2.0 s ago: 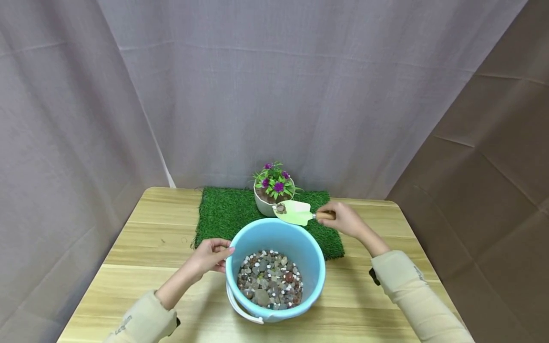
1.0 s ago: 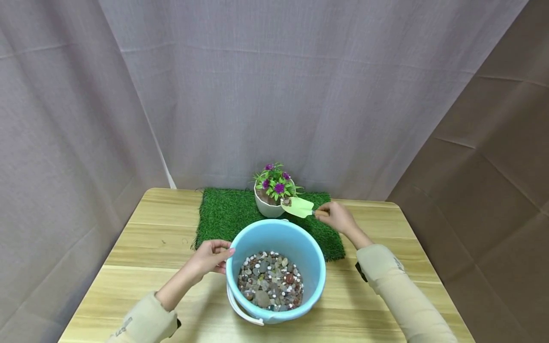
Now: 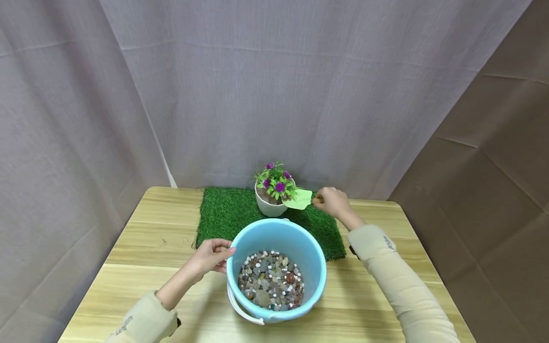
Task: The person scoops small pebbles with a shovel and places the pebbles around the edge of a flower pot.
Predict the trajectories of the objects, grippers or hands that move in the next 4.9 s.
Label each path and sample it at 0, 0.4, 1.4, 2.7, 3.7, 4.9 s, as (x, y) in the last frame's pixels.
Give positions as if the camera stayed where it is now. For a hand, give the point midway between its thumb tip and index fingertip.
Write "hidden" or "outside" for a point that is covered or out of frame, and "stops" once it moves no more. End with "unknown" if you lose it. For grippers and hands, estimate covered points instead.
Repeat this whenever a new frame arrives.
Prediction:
light green garden shovel with wooden handle: (301, 199) (302, 196) (312, 200) (290, 223) (275, 252) (266, 268)
right hand: (327, 202) (325, 200) (336, 204) (319, 222) (306, 249) (293, 261)

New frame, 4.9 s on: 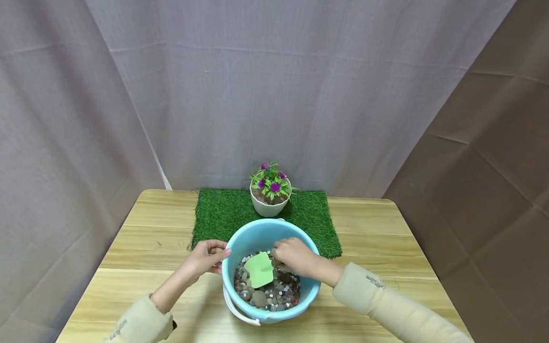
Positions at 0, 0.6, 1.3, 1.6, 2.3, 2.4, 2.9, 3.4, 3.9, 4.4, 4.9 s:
light green garden shovel with wooden handle: (262, 269) (260, 269) (262, 267) (266, 259) (276, 239) (277, 238) (285, 225) (294, 216) (301, 214) stops
right hand: (289, 261) (289, 262) (291, 258) (295, 252) (306, 237) (307, 235) (313, 225) (320, 219) (327, 218) stops

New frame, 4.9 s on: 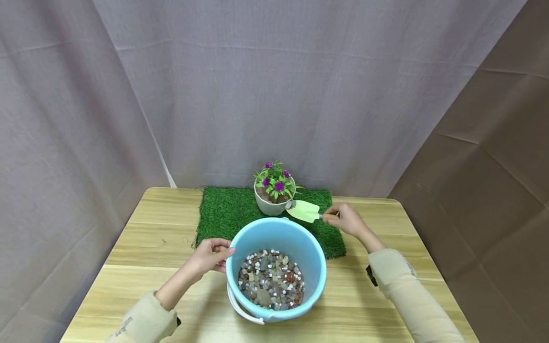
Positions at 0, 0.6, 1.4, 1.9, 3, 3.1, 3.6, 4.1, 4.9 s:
light green garden shovel with wooden handle: (309, 212) (319, 214) (307, 203) (305, 198) (316, 198) (316, 200) (310, 208) (292, 224) (278, 256)
right hand: (332, 218) (343, 219) (329, 208) (328, 202) (341, 202) (342, 204) (337, 214) (321, 225) (309, 255)

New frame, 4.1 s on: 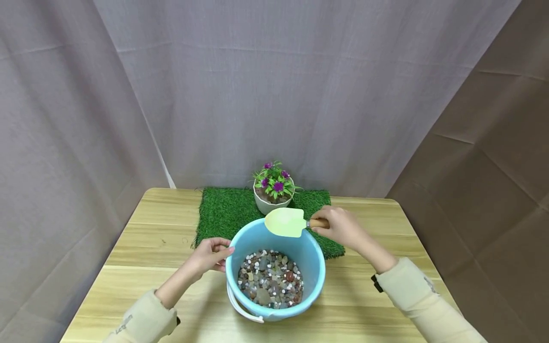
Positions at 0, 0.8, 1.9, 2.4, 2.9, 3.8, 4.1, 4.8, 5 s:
light green garden shovel with wooden handle: (292, 223) (278, 255) (269, 269) (265, 270) (263, 269) (270, 252) (274, 246) (291, 222) (295, 219)
right hand: (320, 224) (308, 254) (296, 260) (292, 265) (290, 261) (299, 246) (303, 241) (319, 220) (323, 218)

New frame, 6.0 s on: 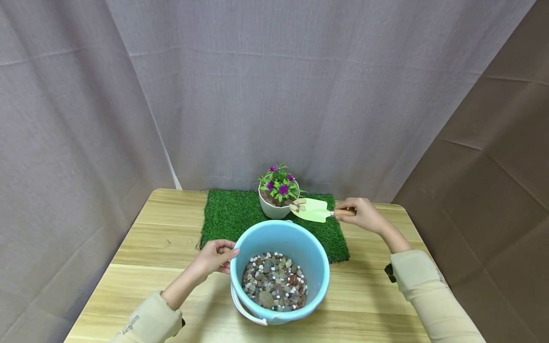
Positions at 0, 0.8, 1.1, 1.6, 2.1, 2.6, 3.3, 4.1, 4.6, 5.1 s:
light green garden shovel with wooden handle: (317, 211) (329, 208) (326, 208) (316, 209) (313, 201) (312, 197) (312, 192) (326, 190) (298, 210) (283, 255)
right hand: (344, 213) (353, 212) (350, 213) (340, 213) (335, 206) (334, 201) (338, 196) (349, 196) (326, 213) (315, 250)

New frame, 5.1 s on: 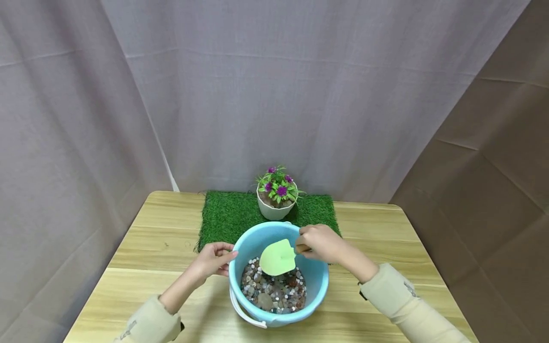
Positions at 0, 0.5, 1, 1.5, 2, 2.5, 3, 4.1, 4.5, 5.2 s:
light green garden shovel with wooden handle: (281, 256) (282, 270) (276, 273) (275, 272) (275, 272) (275, 271) (270, 274) (268, 272) (270, 263) (277, 249)
right hand: (314, 251) (309, 260) (302, 262) (301, 261) (301, 261) (302, 260) (296, 266) (293, 263) (299, 256) (305, 244)

